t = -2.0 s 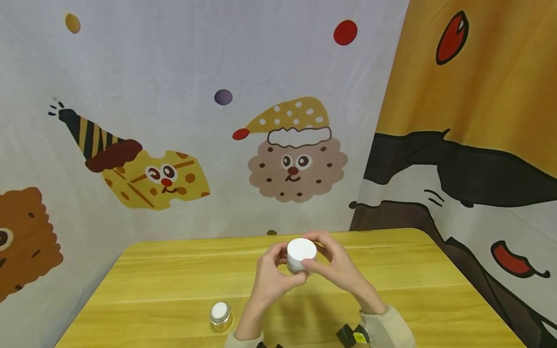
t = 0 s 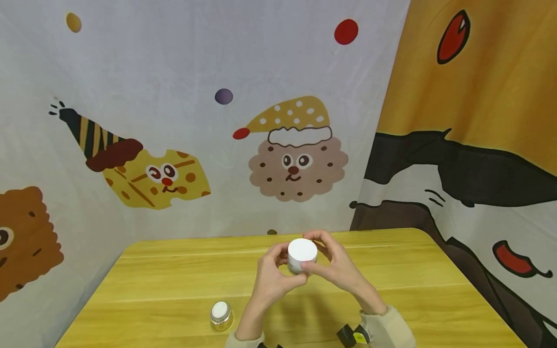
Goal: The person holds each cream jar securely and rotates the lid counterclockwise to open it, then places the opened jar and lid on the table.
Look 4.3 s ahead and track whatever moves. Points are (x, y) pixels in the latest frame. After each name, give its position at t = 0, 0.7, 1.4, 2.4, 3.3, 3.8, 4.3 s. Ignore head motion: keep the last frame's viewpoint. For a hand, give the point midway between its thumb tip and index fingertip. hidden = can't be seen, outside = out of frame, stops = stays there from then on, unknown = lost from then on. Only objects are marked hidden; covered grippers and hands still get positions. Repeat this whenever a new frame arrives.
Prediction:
small glass cream jar: (297, 268) (296, 269) (298, 270) (295, 263) (289, 260) stops
round white jar lid: (303, 252) (302, 252) (304, 254) (310, 248) (328, 252) (333, 260) (340, 269)
left hand: (305, 262) (304, 261) (307, 263) (302, 263) (291, 262) stops
right hand: (305, 253) (304, 252) (301, 253) (309, 246) (331, 252) (336, 261) (342, 270)

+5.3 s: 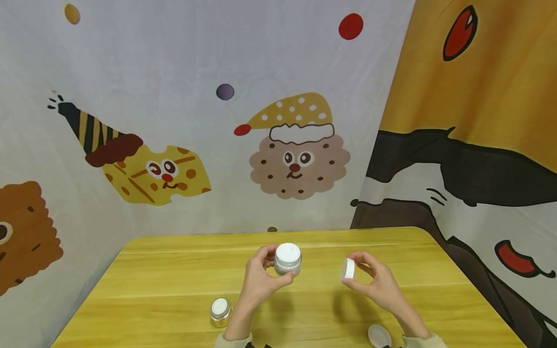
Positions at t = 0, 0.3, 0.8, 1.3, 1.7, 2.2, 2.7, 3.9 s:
small glass cream jar: (288, 260) (287, 259) (288, 260) (288, 261) (288, 261) (288, 261) (287, 261) (284, 276)
round white jar lid: (348, 270) (347, 269) (347, 274) (348, 285) (345, 292) (344, 301) (344, 307) (344, 306)
left hand: (290, 263) (290, 263) (290, 263) (291, 264) (291, 264) (290, 264) (290, 263) (285, 279)
right hand: (348, 272) (346, 272) (343, 275) (341, 285) (339, 293) (337, 302) (337, 311) (337, 314)

